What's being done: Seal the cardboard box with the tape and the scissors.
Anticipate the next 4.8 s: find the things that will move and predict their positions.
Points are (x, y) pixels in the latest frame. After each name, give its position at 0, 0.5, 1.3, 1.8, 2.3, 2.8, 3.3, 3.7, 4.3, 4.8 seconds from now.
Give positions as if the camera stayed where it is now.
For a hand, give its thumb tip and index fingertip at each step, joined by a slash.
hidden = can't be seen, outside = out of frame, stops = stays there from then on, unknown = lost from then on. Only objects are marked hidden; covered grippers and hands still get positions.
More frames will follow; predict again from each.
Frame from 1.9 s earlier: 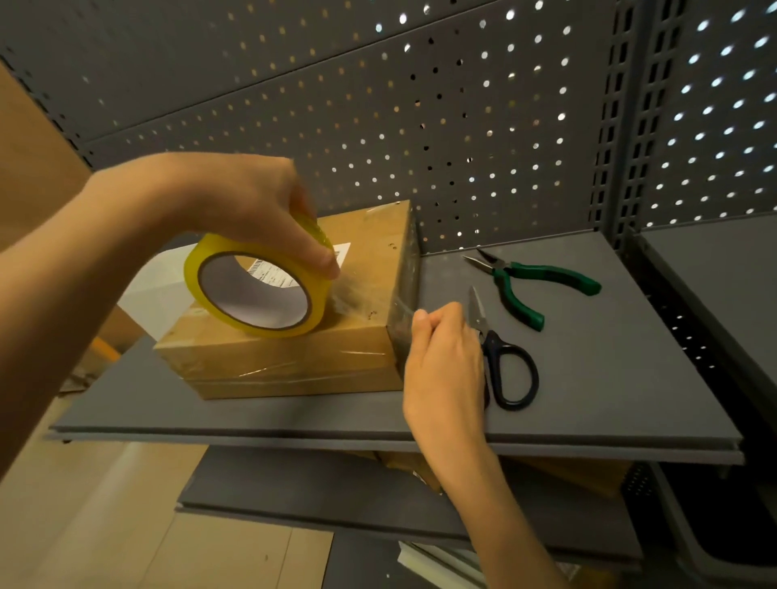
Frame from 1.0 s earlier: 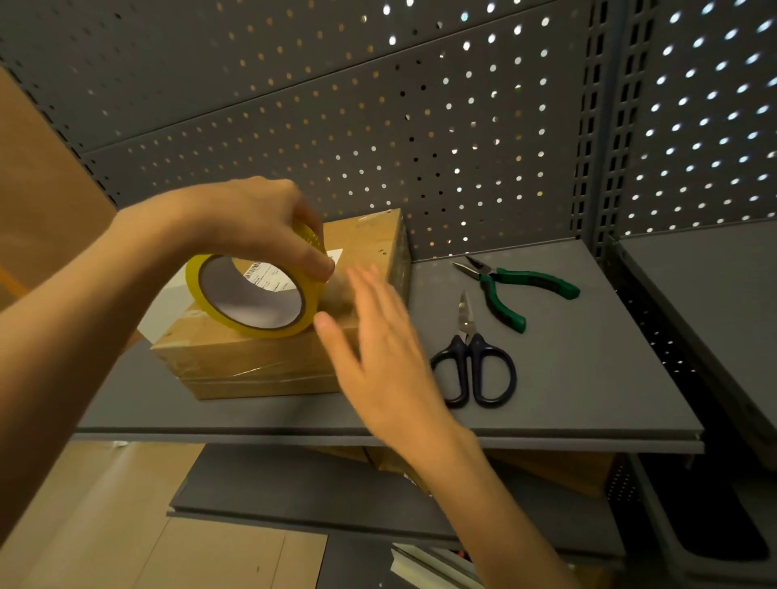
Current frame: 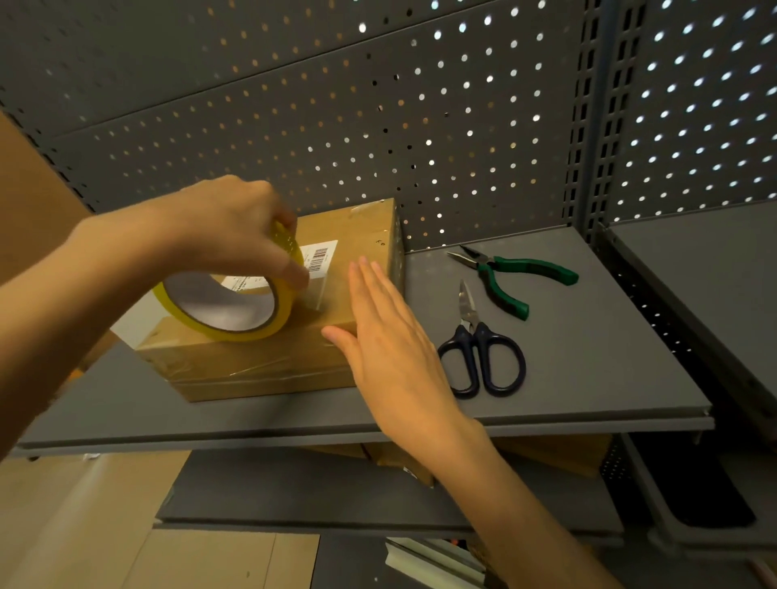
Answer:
yellow tape roll: (227, 289) (239, 290) (258, 291) (262, 291) (246, 286) (243, 286) (252, 286) stops
dark-handled scissors: (477, 340) (477, 340) (477, 340) (482, 328) (403, 280) (356, 357) (335, 416) (327, 407) (312, 371) (313, 375)
left hand: (320, 281)/(297, 243) (330, 279)/(323, 263) (331, 276)/(321, 257) (332, 278)/(323, 254) (325, 272)/(320, 251) (322, 273)/(319, 259) (324, 273)/(320, 261) (321, 273)/(317, 262) (322, 272)/(312, 266) (326, 271)/(320, 255)
right hand: (324, 322)/(349, 250) (325, 319)/(328, 264) (459, 344)/(489, 315) (479, 329)/(504, 326) (369, 324)/(377, 316) (370, 353)/(315, 413) (350, 415)/(295, 486) (343, 395)/(288, 472) (337, 338)/(270, 412) (329, 345)/(286, 421)

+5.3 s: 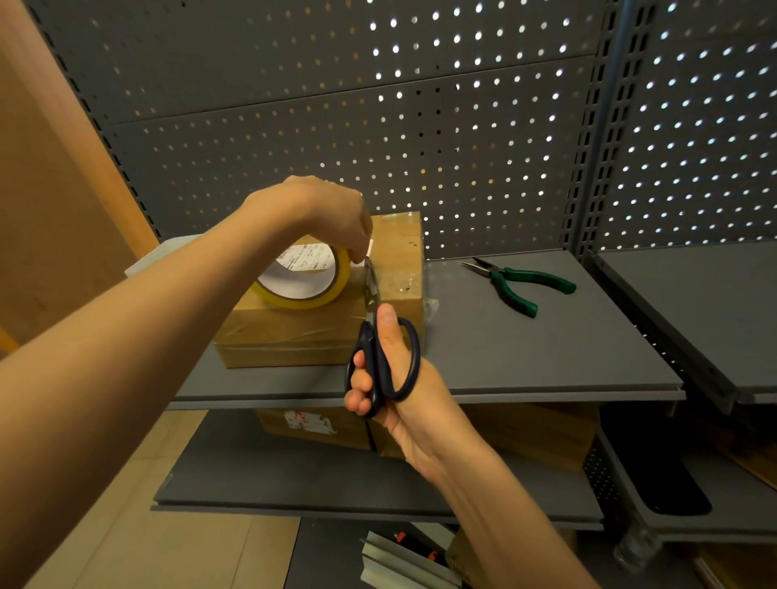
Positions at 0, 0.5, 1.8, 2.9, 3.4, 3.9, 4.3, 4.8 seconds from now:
yellow tape roll: (301, 268) (290, 269) (271, 279) (136, 343) (163, 357) (153, 359) stops
dark-handled scissors: (376, 328) (365, 321) (476, 331) (497, 338) stops
left hand: (366, 248)/(363, 244) (354, 236)/(313, 242) (331, 230)/(290, 237) (159, 346)/(126, 341) (193, 364)/(163, 357) (320, 301)/(328, 247) (415, 314)/(413, 259) (432, 333)/(412, 265)
right hand: (381, 307)/(356, 364) (365, 297)/(341, 355) (482, 341)/(496, 323) (255, 320)/(253, 304) (271, 332)/(269, 312) (357, 313)/(351, 287) (410, 296)/(422, 248) (403, 311)/(423, 288)

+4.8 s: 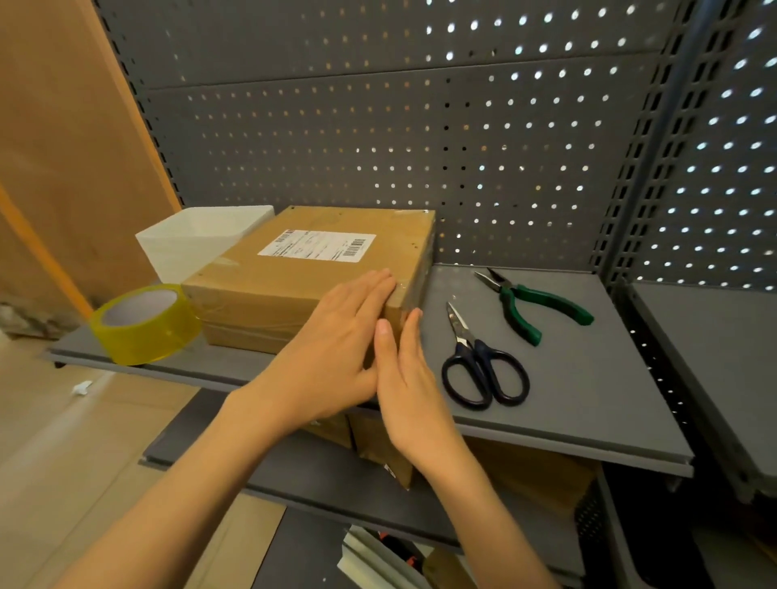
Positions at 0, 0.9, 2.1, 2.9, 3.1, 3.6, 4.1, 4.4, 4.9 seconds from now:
flat cardboard box with white label: (316, 277) (316, 277) (316, 277) (301, 275) (283, 249) (246, 115) (171, 105) (216, 184) (264, 269)
left hand: (404, 347)/(402, 269) (368, 331)/(377, 267) (388, 328)/(400, 284) (229, 261)/(213, 259) (209, 250)/(194, 236) (146, 205)/(142, 173) (133, 243)/(206, 212) (180, 253)/(211, 241) (225, 273)/(245, 273)
right hand: (375, 319)/(414, 295) (386, 278)/(384, 247) (378, 323)/(413, 296) (381, 275)/(390, 276) (377, 278)/(378, 268) (313, 252)/(364, 201) (324, 179)/(487, 181) (390, 250)/(418, 230) (410, 294)/(432, 299)

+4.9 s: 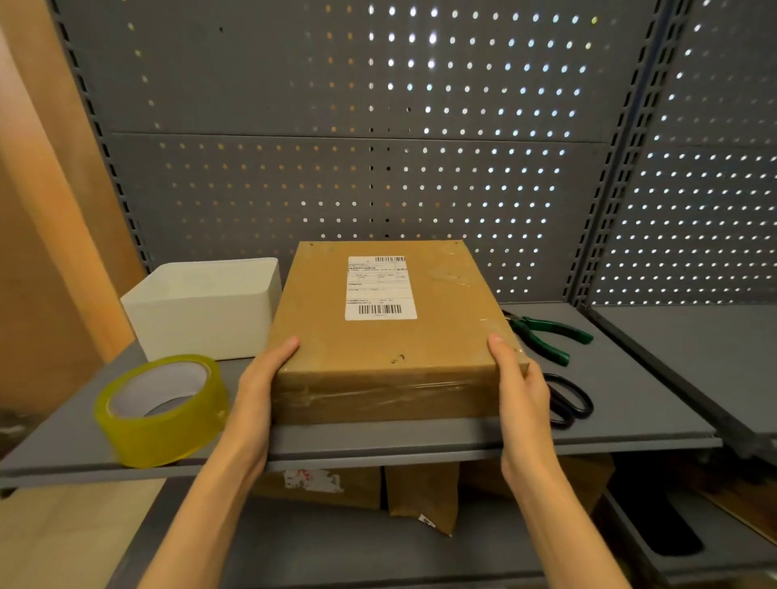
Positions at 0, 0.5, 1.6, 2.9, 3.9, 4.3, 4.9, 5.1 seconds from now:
yellow tape roll: (161, 409) (161, 409) (180, 403) (223, 389) (351, 430) (398, 434) stops
left hand: (292, 335)/(310, 333) (296, 319)/(311, 322) (208, 388)/(190, 373) (244, 392)/(244, 381) (389, 438)/(379, 389) (446, 430)/(423, 415) (421, 438)/(414, 423) (421, 439)/(412, 420)
right hand: (499, 335)/(504, 337) (482, 320)/(483, 337) (320, 354)/(326, 329) (238, 349)/(224, 322) (365, 371)/(352, 355) (410, 389)/(403, 370) (416, 392)/(398, 375) (415, 389)/(402, 386)

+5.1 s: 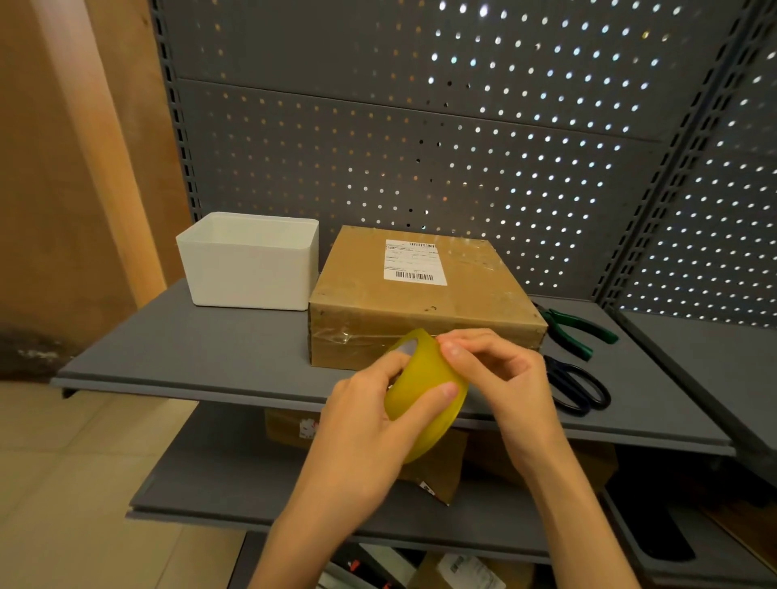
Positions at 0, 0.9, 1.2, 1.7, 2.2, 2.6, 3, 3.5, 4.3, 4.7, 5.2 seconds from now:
yellow tape roll: (425, 392) (404, 385) (413, 395) (419, 405) (447, 380) (443, 383) (443, 382) (442, 387) (430, 434) (420, 424) (415, 417)
left hand: (457, 388)/(443, 377) (445, 360)/(417, 365) (450, 373)/(433, 375) (444, 332)/(446, 378) (472, 345)/(471, 341) (464, 348)/(465, 343) (463, 344)/(468, 342) (467, 373)/(470, 376) (447, 353)/(391, 343) (423, 338)/(403, 331) (414, 323)/(413, 329)
right hand: (450, 349)/(437, 346) (426, 330)/(420, 329) (437, 346)/(421, 339) (432, 279)/(430, 276) (419, 286)/(418, 281) (435, 263)/(425, 243) (427, 297)/(404, 287) (421, 306)/(405, 287) (410, 312)/(404, 279) (413, 306)/(404, 279) (414, 305)/(404, 277)

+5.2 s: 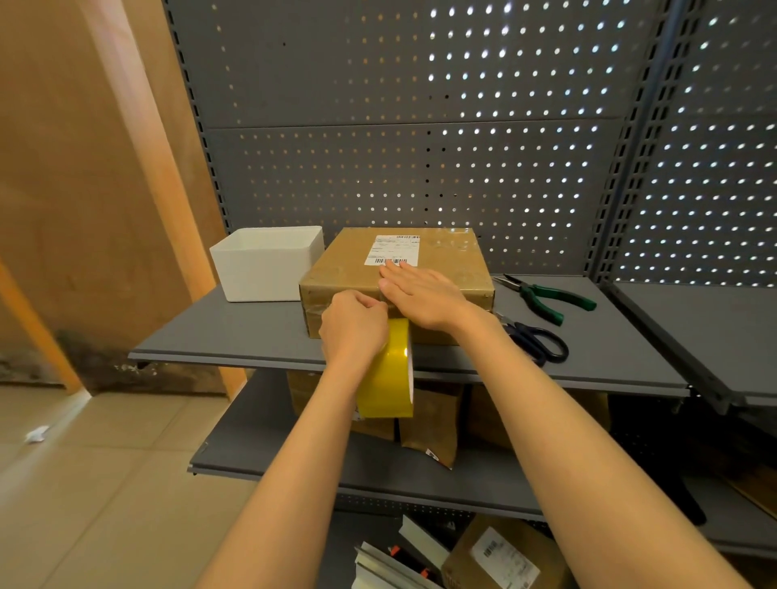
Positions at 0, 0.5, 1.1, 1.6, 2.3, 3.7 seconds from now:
dark-handled scissors: (526, 336) (526, 336) (522, 333) (485, 310) (468, 341) (448, 335)
right hand: (381, 280)/(379, 261) (499, 279)/(501, 283) (530, 328)/(545, 327) (463, 338)/(496, 315) (464, 354)/(477, 348) (445, 345)/(458, 355)

